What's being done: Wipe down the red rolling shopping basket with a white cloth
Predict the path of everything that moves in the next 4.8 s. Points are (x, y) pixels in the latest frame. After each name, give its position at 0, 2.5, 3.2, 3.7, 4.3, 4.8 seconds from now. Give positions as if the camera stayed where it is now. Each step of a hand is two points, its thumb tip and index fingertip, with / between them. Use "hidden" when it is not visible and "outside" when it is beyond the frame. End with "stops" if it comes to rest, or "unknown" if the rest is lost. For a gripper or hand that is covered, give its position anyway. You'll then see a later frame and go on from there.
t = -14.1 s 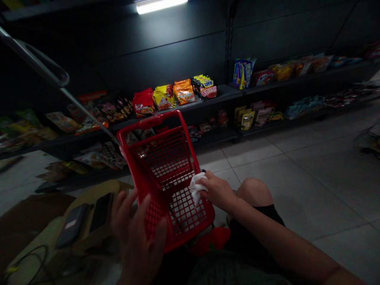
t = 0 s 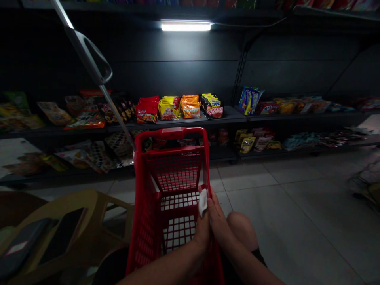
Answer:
red rolling shopping basket: (173, 207) (176, 211) (171, 197) (165, 179) (164, 167) (166, 167)
white cloth: (203, 202) hidden (170, 265) (211, 191) (209, 183) (205, 225)

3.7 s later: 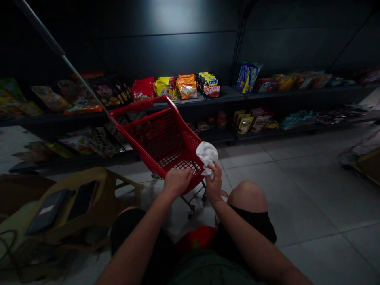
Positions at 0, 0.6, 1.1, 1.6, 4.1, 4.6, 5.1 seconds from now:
red rolling shopping basket: (165, 146) (165, 136) (167, 136) (175, 136) hidden hidden (171, 163)
white cloth: (207, 156) (206, 152) (203, 182) (189, 181) (197, 168) (181, 140) (189, 154)
left hand: (192, 170)/(189, 173) (197, 159)/(191, 163) (196, 160)/(190, 164) (199, 162)/(193, 165) unknown
right hand: (205, 176)/(203, 170) (204, 158)/(203, 151) (203, 167)/(202, 167) (191, 180)/(198, 169) (206, 169)/(199, 159) (188, 141)/(183, 137) (197, 158)/(193, 149)

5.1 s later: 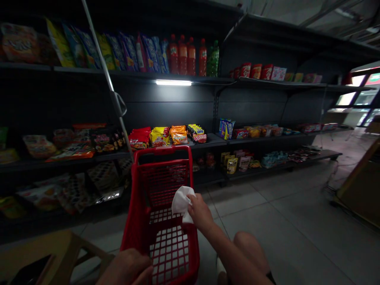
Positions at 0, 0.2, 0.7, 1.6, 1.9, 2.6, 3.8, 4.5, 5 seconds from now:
red rolling shopping basket: (164, 215) (166, 214) (170, 205) (169, 205) (171, 205) stops
white cloth: (183, 203) (180, 212) (203, 183) (182, 233) (196, 222) (189, 252) outside (189, 258) (208, 192)
left hand: (148, 264)/(145, 273) (147, 243)/(149, 246) (169, 222)/(175, 218) (173, 222)/(180, 218) (171, 226)/(173, 213) (172, 232)/(168, 217) (166, 243)/(162, 236) (196, 253)/(193, 235) (165, 229)/(166, 218)
right hand: (191, 206)/(186, 196) (189, 218)/(186, 209) (208, 186)/(209, 180) (186, 235)/(184, 221) (201, 218)/(196, 209) (200, 228)/(196, 221) (175, 268)/(174, 258) (192, 239)/(192, 234) (214, 188)/(216, 180)

